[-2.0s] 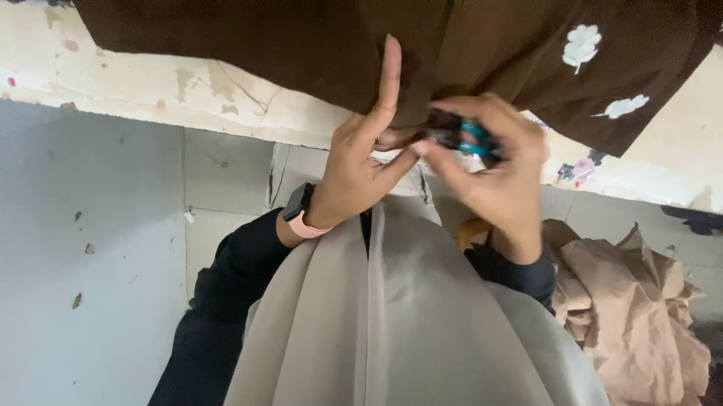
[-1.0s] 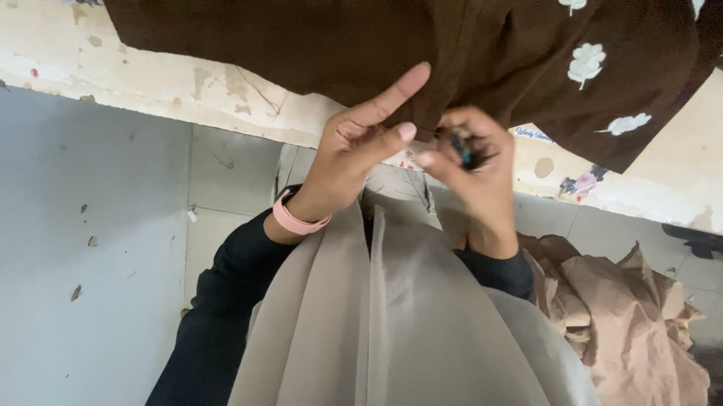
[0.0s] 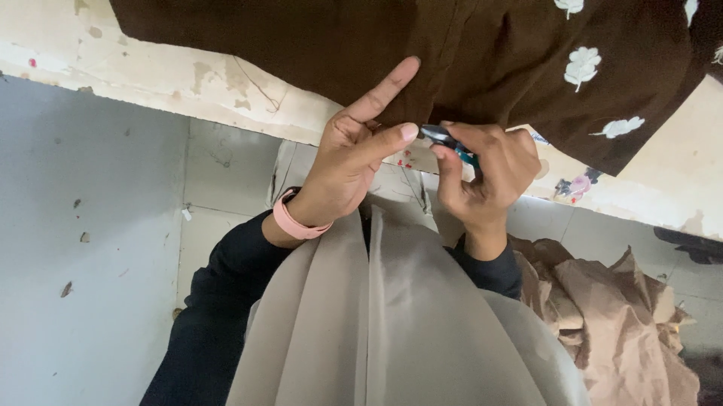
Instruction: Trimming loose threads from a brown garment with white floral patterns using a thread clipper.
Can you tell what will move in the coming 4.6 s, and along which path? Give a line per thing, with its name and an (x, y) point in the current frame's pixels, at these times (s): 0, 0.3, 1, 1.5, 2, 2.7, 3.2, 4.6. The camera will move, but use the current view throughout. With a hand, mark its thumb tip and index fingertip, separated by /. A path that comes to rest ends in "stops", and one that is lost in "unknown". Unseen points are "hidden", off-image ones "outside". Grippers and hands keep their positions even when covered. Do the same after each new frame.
brown garment with white floral patterns: (438, 56) (438, 54) (439, 61) (447, 57) (447, 59) (445, 57) (450, 56) (450, 43)
teal and black thread clipper: (450, 142) (450, 143) (457, 138) (470, 142) (481, 148) (447, 127) (467, 139) (512, 91)
left hand: (411, 131)/(412, 65) (415, 130)/(410, 62) (413, 139)/(416, 72) (416, 150)/(429, 85) (430, 148)/(426, 78) (404, 141)/(401, 58) (404, 137)/(405, 60) (341, 89)/(322, 31)
right hand: (440, 142)/(451, 132) (441, 139)/(451, 137) (444, 135)/(452, 132) (430, 122)/(432, 113) (468, 130)/(459, 138) (445, 122)/(451, 112) (425, 113)/(427, 116) (485, 98)/(508, 77)

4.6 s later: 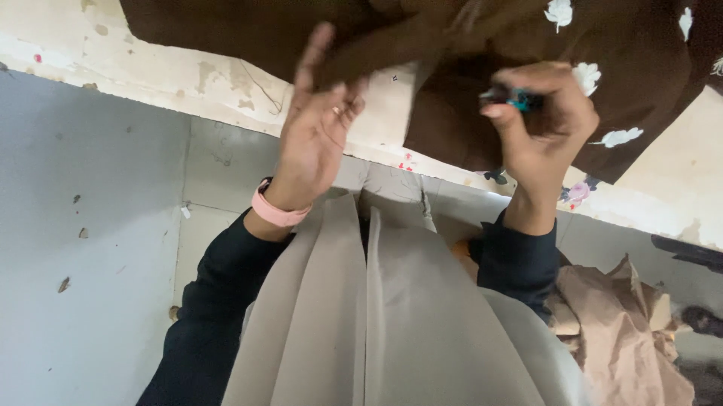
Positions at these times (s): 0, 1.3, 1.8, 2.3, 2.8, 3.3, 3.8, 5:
brown garment with white floral patterns: (452, 51) (469, 92) (458, 86) (452, 80) (449, 81) (458, 81) (462, 84) (458, 78)
teal and black thread clipper: (512, 99) (442, 192) (473, 135) (430, 142) (421, 146) (433, 191) (438, 203) (487, 147)
left hand: (343, 93)/(325, 35) (425, 169)/(419, 105) (401, 156)/(390, 93) (400, 162)/(395, 95) (397, 160)/(395, 91) (401, 170)/(401, 102) (420, 132)/(418, 123) (416, 150)/(414, 103)
right hand: (485, 106)/(508, 85) (458, 159)/(433, 153) (460, 134)/(475, 122) (443, 131)/(432, 126) (439, 127)/(424, 130) (430, 189)/(431, 155) (431, 179)/(430, 171) (453, 135)/(467, 103)

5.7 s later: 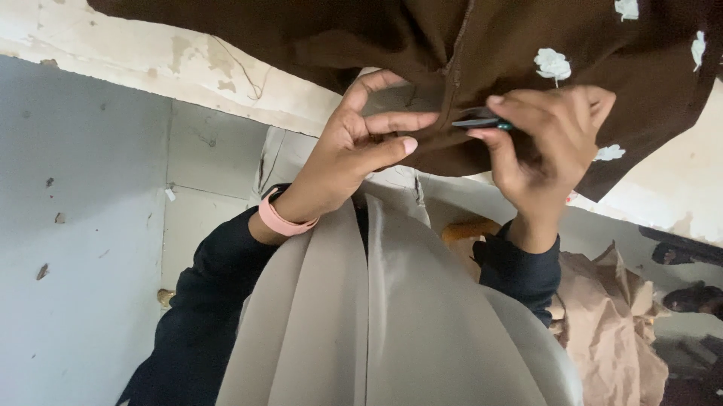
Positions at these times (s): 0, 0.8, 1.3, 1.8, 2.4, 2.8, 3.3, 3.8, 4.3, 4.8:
brown garment with white floral patterns: (469, 62) (464, 54) (460, 57) (468, 48) (450, 48) (460, 50) (457, 52) (457, 51) (453, 55) (454, 60)
teal and black thread clipper: (483, 122) (463, 165) (474, 135) (454, 108) (486, 109) (504, 117) (481, 144) (475, 128) (468, 136) (471, 141)
left hand: (414, 140)/(430, 109) (417, 144)/(426, 98) (406, 101)/(395, 104) (389, 105)/(354, 158) (370, 87)/(396, 75) (430, 50)/(437, 66) (414, 84)/(428, 80) (418, 81)/(439, 75) (412, 88)/(430, 82) (422, 83)/(438, 79)
right hand: (476, 125)/(494, 106) (460, 125)/(453, 132) (452, 145)/(474, 116) (439, 111)/(453, 93) (464, 113)/(491, 92) (469, 93)/(478, 81) (454, 102)/(449, 107) (446, 124)/(475, 108) (441, 130)/(458, 120) (430, 134)/(456, 101)

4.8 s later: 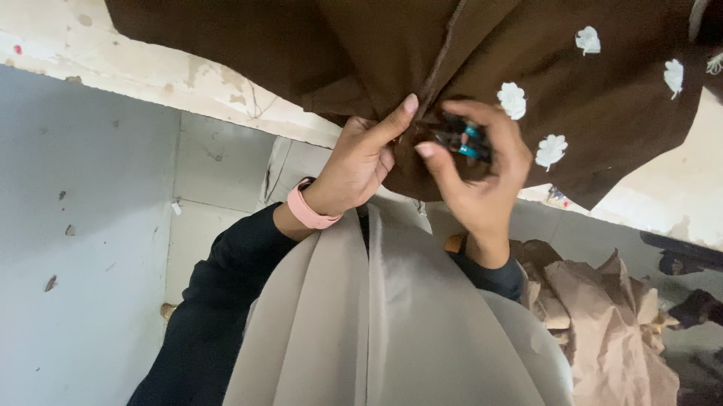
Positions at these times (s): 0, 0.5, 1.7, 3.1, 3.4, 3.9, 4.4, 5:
brown garment with white floral patterns: (446, 68) (446, 66) (449, 66) (442, 89) (448, 127) (435, 158) (426, 188) (430, 192)
teal and black thread clipper: (463, 140) (479, 127) (466, 139) (578, 181) (469, 204) (415, 239) (422, 268) (400, 330)
left hand: (417, 89)/(432, 86) (415, 93)/(431, 92) (418, 109)/(407, 123) (379, 203)/(393, 189) (369, 218)/(385, 208) (374, 207)/(385, 186) (342, 210)/(336, 211) (331, 209)/(326, 209)
right hand: (425, 134)/(448, 103) (450, 130)/(478, 104) (439, 135)/(454, 123) (566, 132)/(569, 140) (453, 167)/(461, 158) (398, 208)/(398, 210) (404, 244)/(414, 239) (364, 316)/(380, 301)

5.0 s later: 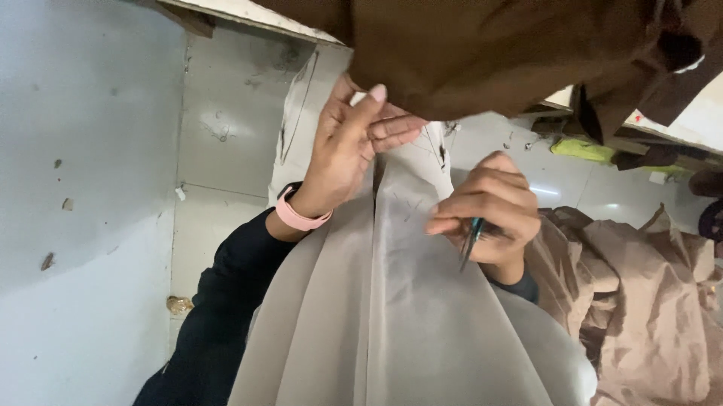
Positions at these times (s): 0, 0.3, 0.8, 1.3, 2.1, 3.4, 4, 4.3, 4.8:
brown garment with white floral patterns: (508, 51) (511, 52) (506, 46) (508, 44) (516, 50) (518, 20) (520, 33) (520, 37) (514, 42)
teal and black thread clipper: (471, 239) (499, 149) (448, 131) (452, 128) (473, 131) (471, 132) (482, 137) (471, 137) (479, 141)
left hand: (378, 94)/(369, 101) (375, 95)/(374, 95) (393, 117)/(383, 115) (405, 121)/(404, 127) (402, 110)/(394, 109) (418, 121)/(370, 71) (416, 116)/(375, 69) (425, 123)/(380, 83) (410, 106)/(370, 75)
right hand: (425, 225)/(440, 211) (474, 145)/(500, 134) (439, 127)/(446, 124) (440, 124)/(451, 121) (453, 131)/(460, 119) (448, 135)/(467, 115) (460, 135)/(477, 121) (457, 130)/(464, 132) (460, 138)/(475, 129)

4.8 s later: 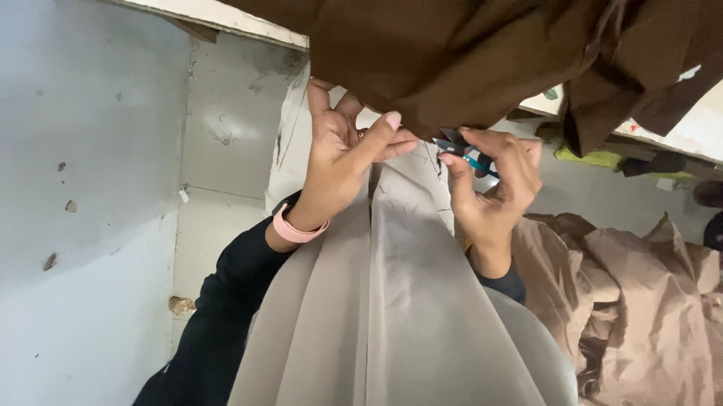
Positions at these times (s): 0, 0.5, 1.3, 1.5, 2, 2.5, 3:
brown garment with white floral patterns: (497, 54) (498, 59) (498, 66) (498, 66) (499, 63) (497, 79) (478, 70)
teal and black thread clipper: (465, 152) (457, 154) (473, 155) (466, 154) (477, 188) (536, 205) (529, 185)
left hand: (394, 117)/(355, 86) (397, 121)/(358, 103) (389, 115)/(364, 97) (392, 120)/(366, 89) (417, 129)/(420, 109) (343, 67)/(308, 120) (240, 106)/(192, 87)
right hand: (446, 149)/(461, 140) (442, 152)/(452, 148) (452, 155)/(464, 146) (452, 150)/(463, 146) (458, 164)/(460, 161) (542, 220)/(525, 189) (528, 192)/(531, 188)

